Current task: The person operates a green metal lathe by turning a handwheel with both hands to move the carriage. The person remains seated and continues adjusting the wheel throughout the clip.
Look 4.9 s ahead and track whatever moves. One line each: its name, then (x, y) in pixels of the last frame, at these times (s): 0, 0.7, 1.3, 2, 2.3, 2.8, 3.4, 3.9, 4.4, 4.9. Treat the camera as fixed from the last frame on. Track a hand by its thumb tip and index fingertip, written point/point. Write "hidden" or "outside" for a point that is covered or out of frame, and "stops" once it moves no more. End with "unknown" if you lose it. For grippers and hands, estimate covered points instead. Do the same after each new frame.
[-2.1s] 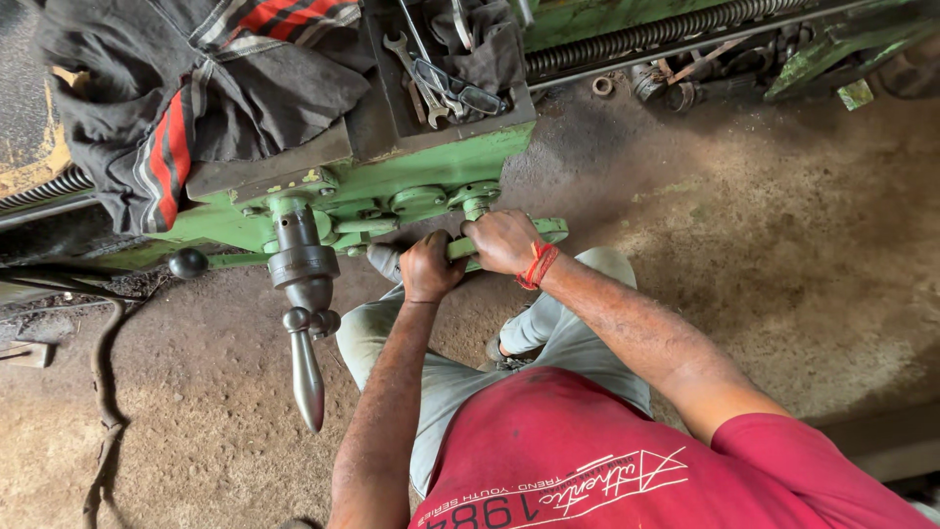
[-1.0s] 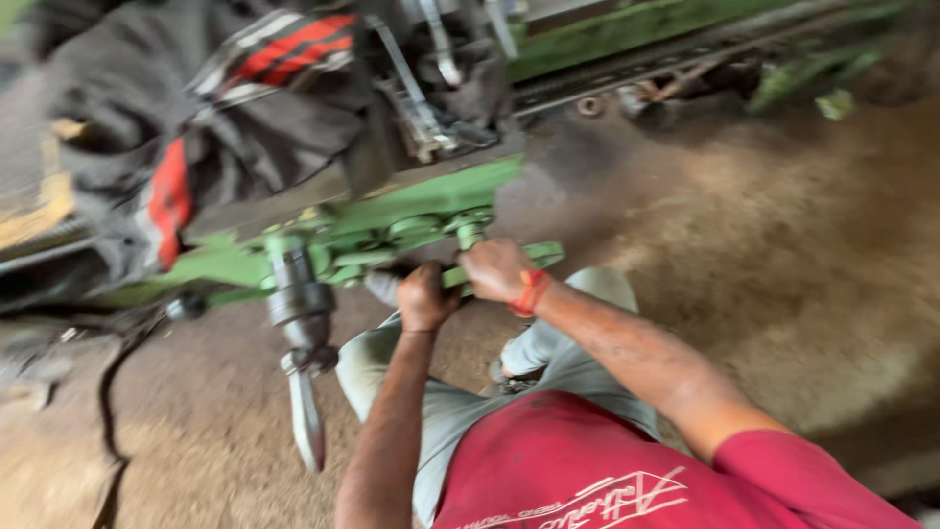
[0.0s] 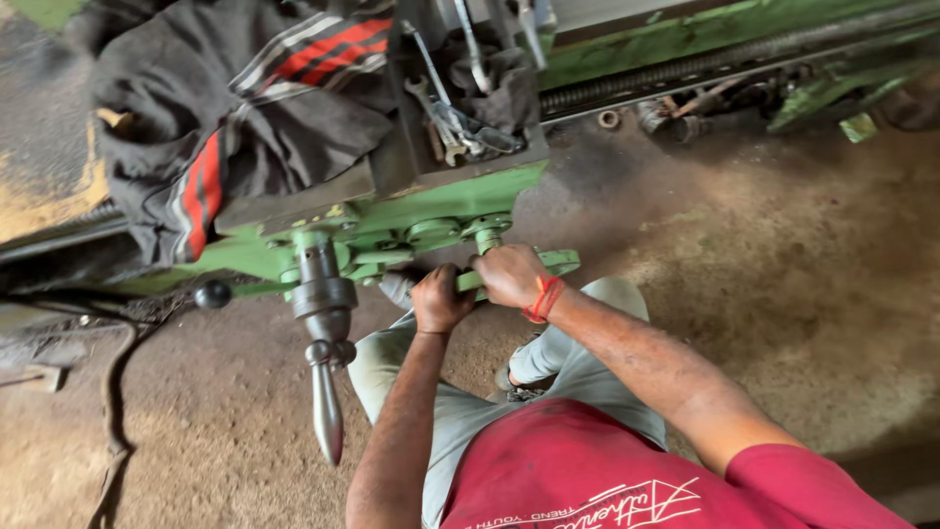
green lathe handwheel: (502, 273) (498, 272) (498, 271) (500, 272) (508, 271) (512, 268) (512, 268) (509, 270) (516, 261) (516, 260)
left hand: (474, 285)/(458, 277) (465, 282)/(450, 280) (462, 281)/(449, 279) (471, 281)/(455, 276) (477, 280)/(461, 271) (480, 276)/(463, 268) (477, 276)/(462, 269) (476, 278)/(461, 270) (483, 271)/(465, 260) (486, 277)/(467, 258)
right hand: (488, 280)/(487, 272) (480, 283)/(481, 277) (480, 284)/(479, 277) (483, 282)/(482, 272) (488, 278)/(483, 265) (488, 276)/(486, 264) (488, 278)/(485, 263) (487, 280)/(483, 264) (492, 267)/(489, 247) (494, 271)/(500, 252)

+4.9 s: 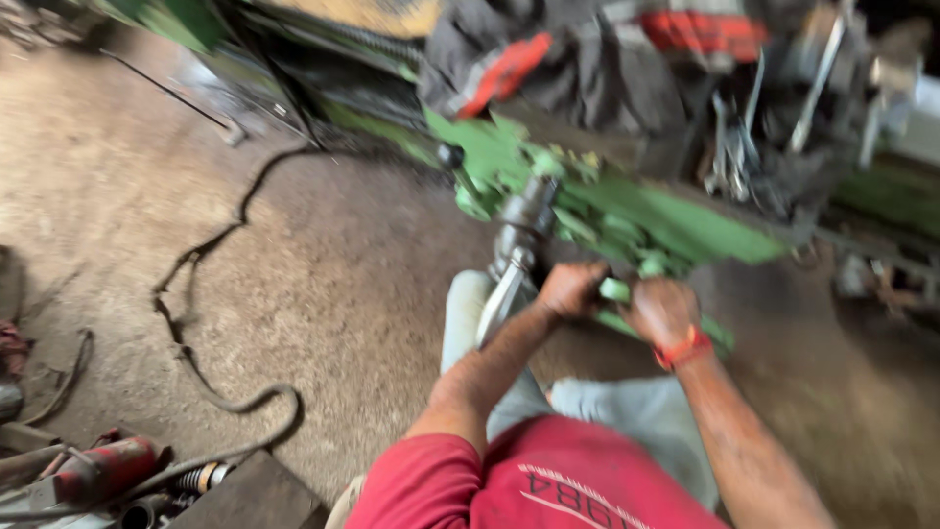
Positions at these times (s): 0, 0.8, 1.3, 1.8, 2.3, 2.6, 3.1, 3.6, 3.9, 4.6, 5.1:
green lathe handwheel: (649, 309) (637, 313) (633, 315) (631, 315) (628, 314) (627, 315) (623, 313) (631, 311) (634, 310) (620, 302) (631, 304)
left hand: (611, 302)/(609, 275) (594, 296)/(586, 279) (587, 294)/(580, 281) (583, 294)/(576, 282) (579, 293)/(575, 281) (574, 293)/(570, 279) (571, 291)/(567, 277) (581, 292)/(576, 276) (584, 289)/(578, 274) (582, 287)/(580, 265) (609, 302)/(604, 280)
right hand: (620, 303)/(636, 292) (610, 303)/(619, 289) (607, 303)/(612, 291) (603, 301)/(607, 292) (600, 301)/(603, 291) (597, 300)/(599, 291) (594, 298)/(596, 290) (597, 295)/(600, 288) (597, 293)/(599, 271) (630, 308)/(664, 289) (621, 306)/(660, 293)

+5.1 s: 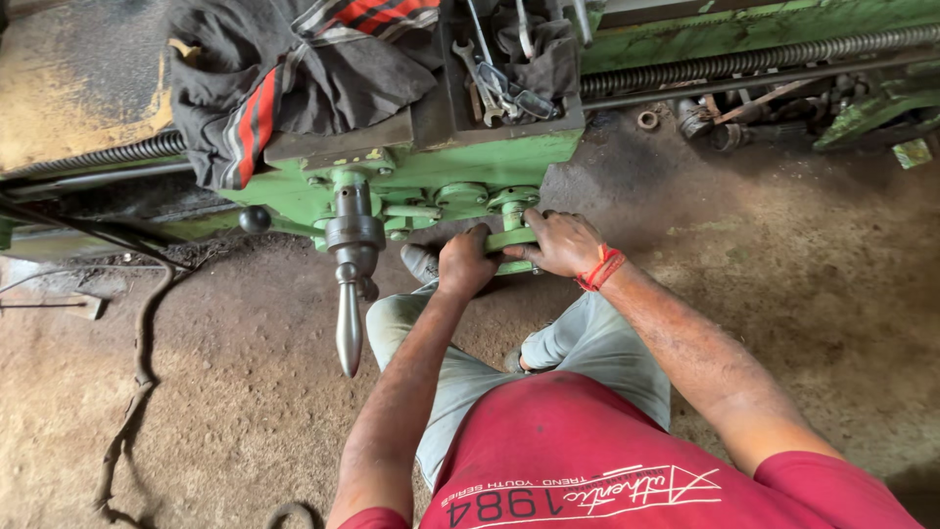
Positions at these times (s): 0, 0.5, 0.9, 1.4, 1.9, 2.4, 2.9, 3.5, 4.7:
left hand: (503, 255)/(488, 239) (502, 242)/(487, 226) (498, 246)/(483, 235) (497, 263)/(481, 249) (542, 292)/(496, 235) (539, 287)/(501, 228) (541, 278)/(504, 223) (540, 276)/(504, 222) (524, 292)/(483, 237)
right hand: (507, 253)/(533, 223) (506, 248)/(530, 216) (502, 251)/(528, 218) (518, 235)/(521, 232) (518, 235)/(519, 232) (530, 223)/(530, 220) (529, 209)/(522, 214) (523, 209)/(519, 213) (503, 234)/(507, 238)

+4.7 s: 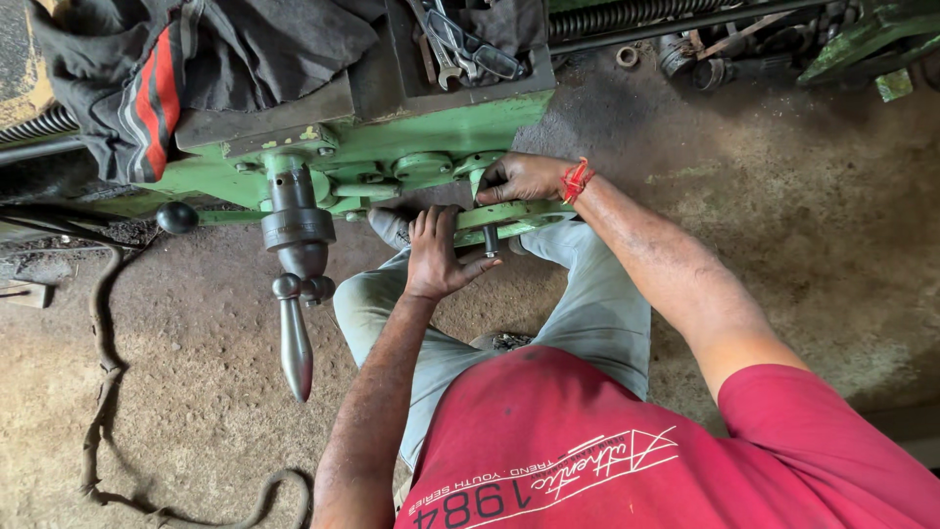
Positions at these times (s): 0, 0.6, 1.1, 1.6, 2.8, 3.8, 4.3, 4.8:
green lathe handwheel: (493, 220) (493, 221) (486, 222) (483, 225) (481, 222) (477, 216) (481, 217) (466, 217)
left hand: (498, 263)/(451, 206) (497, 264)/(452, 208) (494, 263)/(448, 208) (483, 266)/(443, 211) (460, 241)/(446, 210) (439, 226)/(433, 215) (474, 264)/(439, 185) (446, 243)/(390, 179)
right hand: (473, 204)/(477, 206) (469, 205)/(482, 205) (462, 206)/(469, 196) (461, 207)/(482, 197) (453, 258)/(470, 215) (463, 245)/(487, 200) (452, 246)/(481, 212) (443, 241)/(465, 207)

